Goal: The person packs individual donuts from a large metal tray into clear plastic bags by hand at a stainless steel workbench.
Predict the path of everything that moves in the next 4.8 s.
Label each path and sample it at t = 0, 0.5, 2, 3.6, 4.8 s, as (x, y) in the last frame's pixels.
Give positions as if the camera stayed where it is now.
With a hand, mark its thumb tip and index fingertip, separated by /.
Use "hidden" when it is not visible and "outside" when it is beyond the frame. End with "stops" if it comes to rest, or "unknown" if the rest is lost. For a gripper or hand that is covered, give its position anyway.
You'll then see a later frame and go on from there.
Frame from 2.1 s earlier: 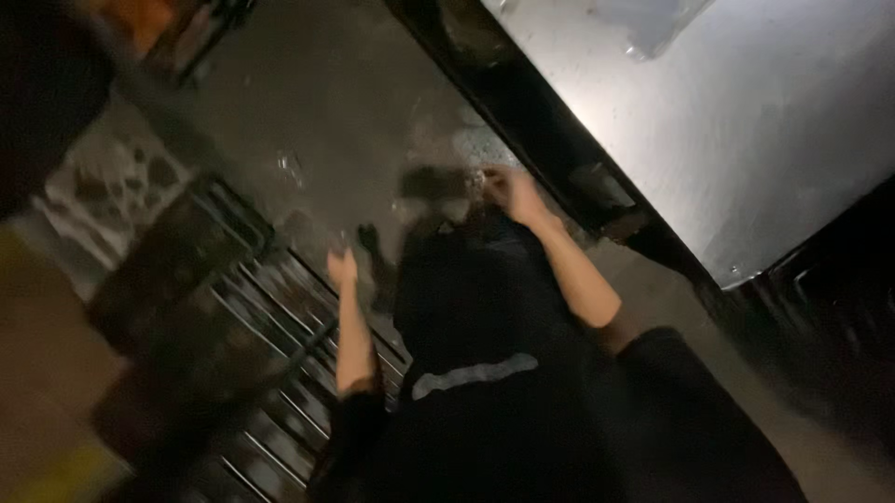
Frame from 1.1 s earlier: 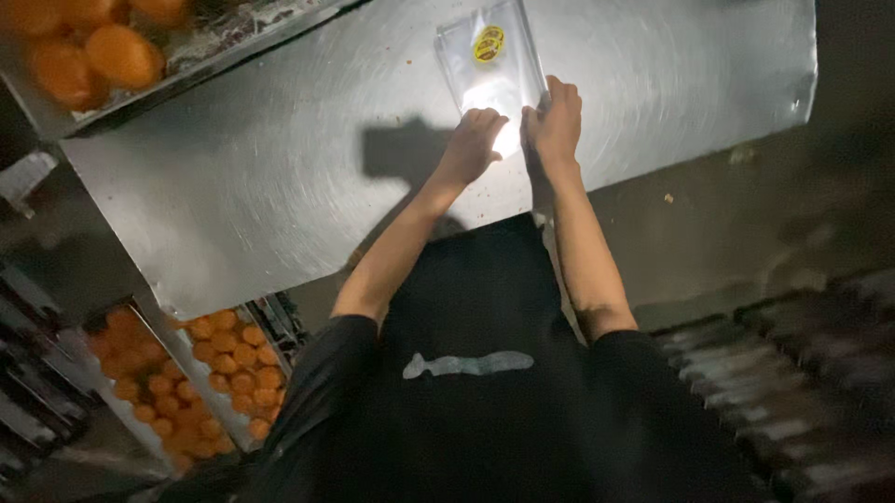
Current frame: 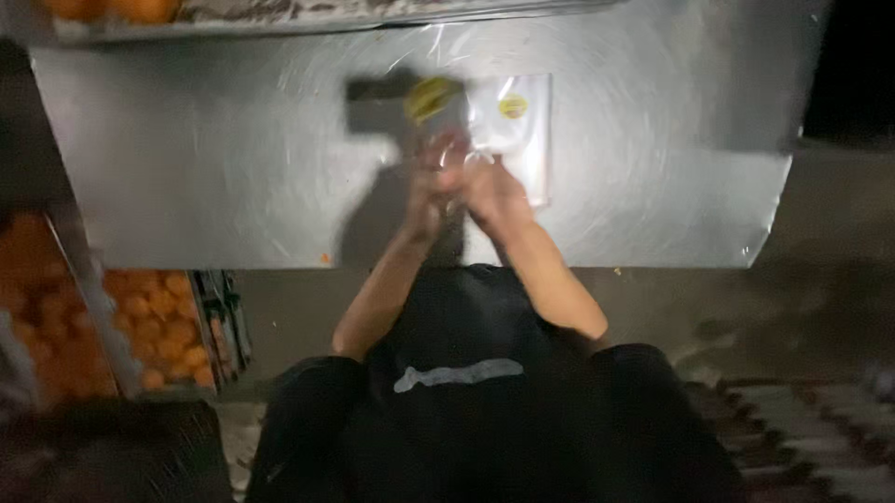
large metal donut tray: (280, 7) outside (295, 25) stops
clear bag with yellow sticker: (436, 126) (342, 184) (218, 169) hidden hidden
clear bag with yellow sticker: hidden hidden hidden (501, 139) (407, 97)
round golden donut: hidden outside (293, 198) hidden hidden
left hand: (450, 173)/(462, 160) (339, 183)/(342, 171) (252, 189)/(246, 164) (500, 189)/(498, 184) (386, 194)/(391, 151)
right hand: (455, 174)/(457, 161) (453, 3)/(452, 3) (337, 182)/(327, 148) (535, 255)/(550, 230) (466, 129)/(421, 109)

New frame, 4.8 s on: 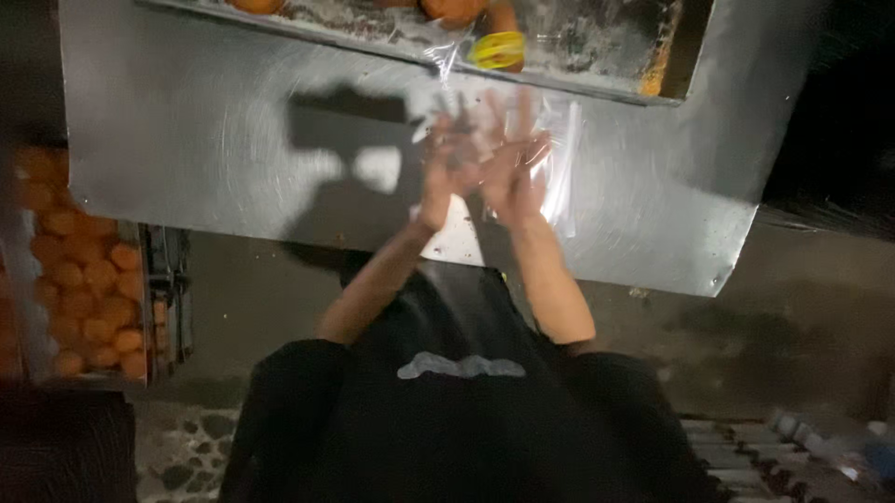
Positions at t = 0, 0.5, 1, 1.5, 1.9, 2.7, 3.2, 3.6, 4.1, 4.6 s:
clear bag with yellow sticker: (487, 98) (262, 128) (342, 96) (400, 81) hidden hidden hidden hidden hidden hidden
clear bag with yellow sticker: hidden hidden hidden hidden (531, 158) (542, 175) (363, 113) (303, 126) (255, 135) (421, 80)
round golden donut: (503, 35) (512, 7) (372, 143) hidden hidden hidden hidden hidden hidden hidden
round golden donut: outside outside outside outside outside outside outside outside outside (439, 145)
left hand: (452, 184)/(461, 145) (252, 137)/(264, 121) (363, 151)/(379, 121) (375, 171)/(435, 179) (515, 206)/(515, 197) (586, 235)/(585, 229) (385, 132)/(388, 123) (307, 134)/(312, 121) (262, 149)/(262, 130) (424, 151)/(412, 104)
right hand: (533, 136)/(489, 112) (491, 29)/(513, 3) (370, 140)/(423, 108) (384, 145)/(409, 90) (574, 245)/(598, 234) (580, 213)/(568, 203) outside outside outside (431, 170)/(481, 110)

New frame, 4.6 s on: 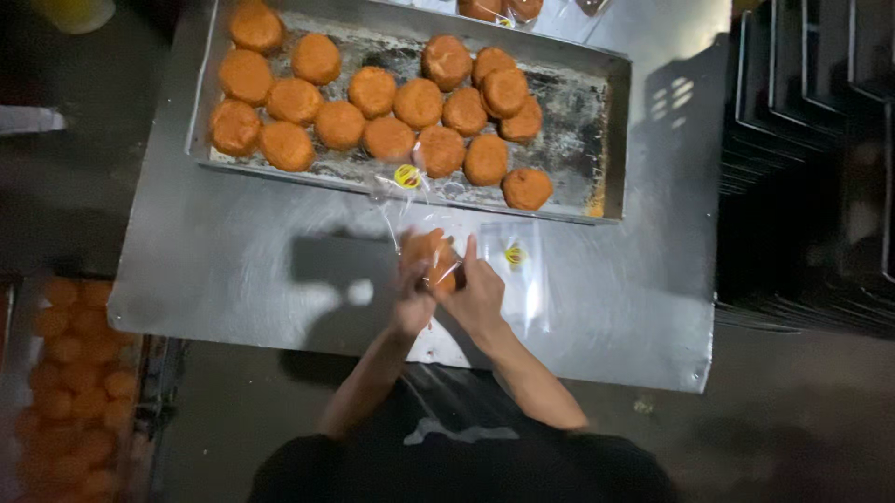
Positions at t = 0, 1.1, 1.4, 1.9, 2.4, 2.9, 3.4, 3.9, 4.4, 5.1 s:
clear bag with yellow sticker: hidden (512, 274) (526, 297) (508, 270) (311, 266) (305, 240) (471, 211) (465, 223) (626, 199) hidden
round golden donut: (526, 189) (526, 189) (526, 189) (526, 189) (519, 182) (390, 262) (491, 278) (498, 272) (625, 197) hidden
left hand: (419, 265)/(410, 233) (510, 317)/(508, 303) (527, 322)/(526, 323) (534, 319)/(533, 308) (326, 276)/(328, 265) (335, 260)/(330, 238) (468, 265)/(479, 251) (490, 292)/(498, 261) (508, 315)/(508, 307) (535, 326)/(528, 325)
right hand: (424, 281)/(460, 234) (566, 353)/(572, 345) (526, 352)/(525, 333) (540, 283)/(526, 266) (496, 192)/(527, 158) (396, 276)/(415, 235) (479, 281)/(518, 257) (486, 296)/(564, 264) (559, 199)/(567, 195) (531, 333)/(535, 337)

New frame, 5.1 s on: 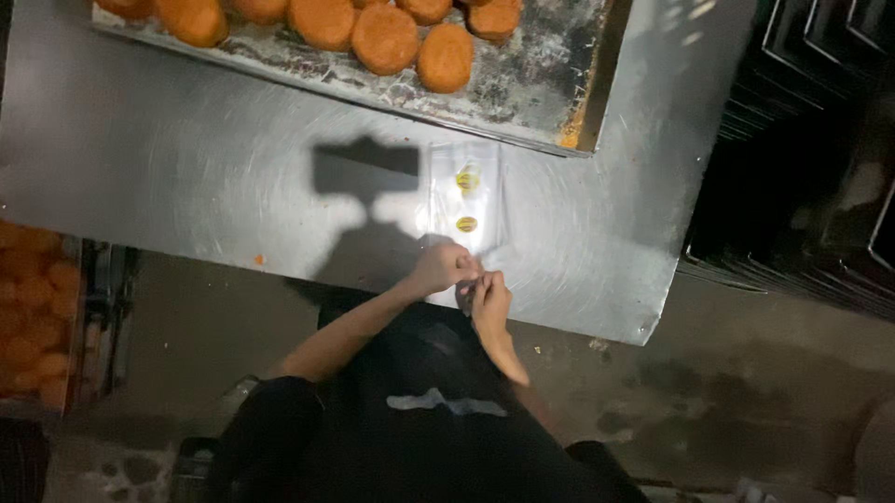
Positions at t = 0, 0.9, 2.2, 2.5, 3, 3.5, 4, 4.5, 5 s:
clear bag with yellow sticker: (467, 238) (166, 158) hidden hidden hidden hidden hidden hidden hidden
clear bag with yellow sticker: hidden hidden (466, 209) (476, 241) (318, 147) (122, 123) (266, 76) (504, 69) hidden
round golden donut: (385, 39) (385, 39) (385, 39) (385, 39) (385, 39) (363, 46) (295, 117) (516, 69) hidden
left hand: (475, 268)/(469, 266) (182, 164)/(190, 144) (467, 242)/(471, 239) (481, 268)/(477, 267) (336, 171)/(340, 150) (139, 131)/(151, 120) (278, 139)/(288, 99) (372, 196)/(404, 199) (463, 236)/(462, 226)
right hand: (474, 275)/(478, 279) (436, 67)/(461, 47) (455, 271)/(460, 264) (476, 273)/(480, 280) (362, 174)/(344, 160) (340, 66)/(373, 36) (281, 161)/(333, 115) (414, 79)/(427, 57) (515, 292)/(530, 278)

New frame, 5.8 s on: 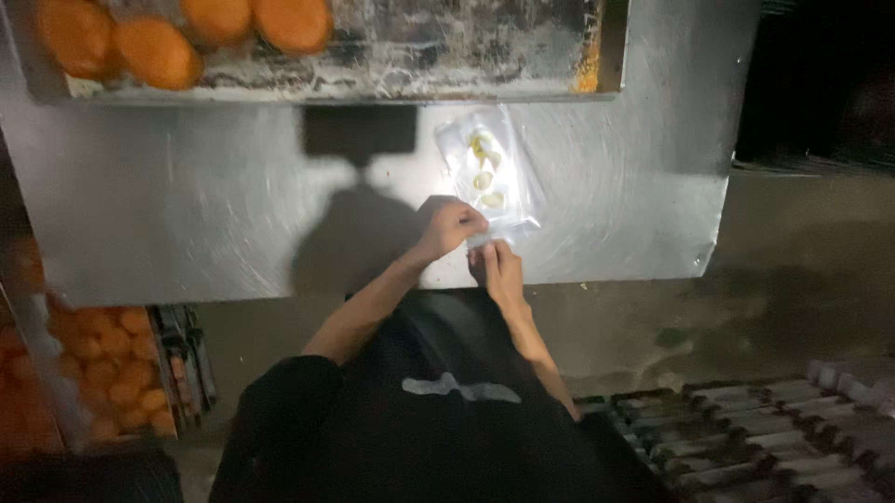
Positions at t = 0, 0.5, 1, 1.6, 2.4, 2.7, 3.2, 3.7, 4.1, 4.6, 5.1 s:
clear bag with yellow sticker: (492, 212) (445, 128) (180, 199) (194, 154) hidden hidden hidden hidden hidden hidden hidden
clear bag with yellow sticker: hidden (420, 204) (420, 204) (420, 204) (420, 204) (423, 213) (449, 235) (469, 231) (494, 229) (481, 236) (409, 150)
left hand: (486, 230)/(484, 228) (421, 205)/(423, 187) (185, 213)/(178, 195) (254, 191)/(226, 152) (444, 255)/(444, 234) (411, 240)/(411, 236) (439, 229)/(442, 229) (466, 259)/(470, 237) (478, 253)/(481, 249) (473, 258)/(475, 251) (383, 214)/(367, 180)
right hand: (490, 246)/(489, 250) (456, 169)/(434, 163) unknown

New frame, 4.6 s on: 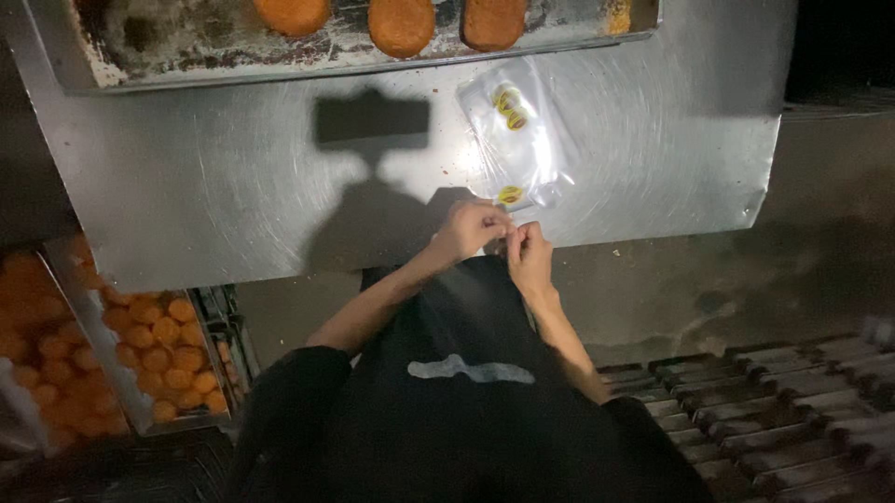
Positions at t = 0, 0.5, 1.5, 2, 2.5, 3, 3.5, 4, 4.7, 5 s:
clear bag with yellow sticker: (509, 207) (440, 117) (295, 107) hidden hidden hidden hidden hidden hidden hidden
clear bag with yellow sticker: hidden hidden hidden hidden (520, 140) (553, 179) (447, 167) (259, 174) (221, 89) (285, 97)
round golden donut: (494, 21) (494, 21) (262, 147) hidden hidden hidden hidden hidden hidden hidden
round golden donut: (401, 24) (401, 24) (401, 24) (401, 24) (401, 24) (401, 24) (401, 24) (401, 24) (297, 149) (314, 115)
left hand: (505, 224)/(506, 217) (412, 182)/(393, 148) (227, 170)/(250, 123) (324, 177)/(368, 169) (542, 186)/(543, 168) (555, 212)/(550, 207) (488, 182)/(488, 177) (270, 164)/(277, 154) (246, 168)/(250, 117) (312, 154)/(330, 136)
right hand: (511, 228)/(517, 231) (470, 155)/(451, 139) (264, 204)/(295, 134) (282, 83)/(305, 67) (609, 211)/(624, 197) (544, 224)/(550, 226) (495, 166)/(485, 168) (338, 142)/(337, 120) (270, 173)/(265, 112) (317, 161)/(338, 119)

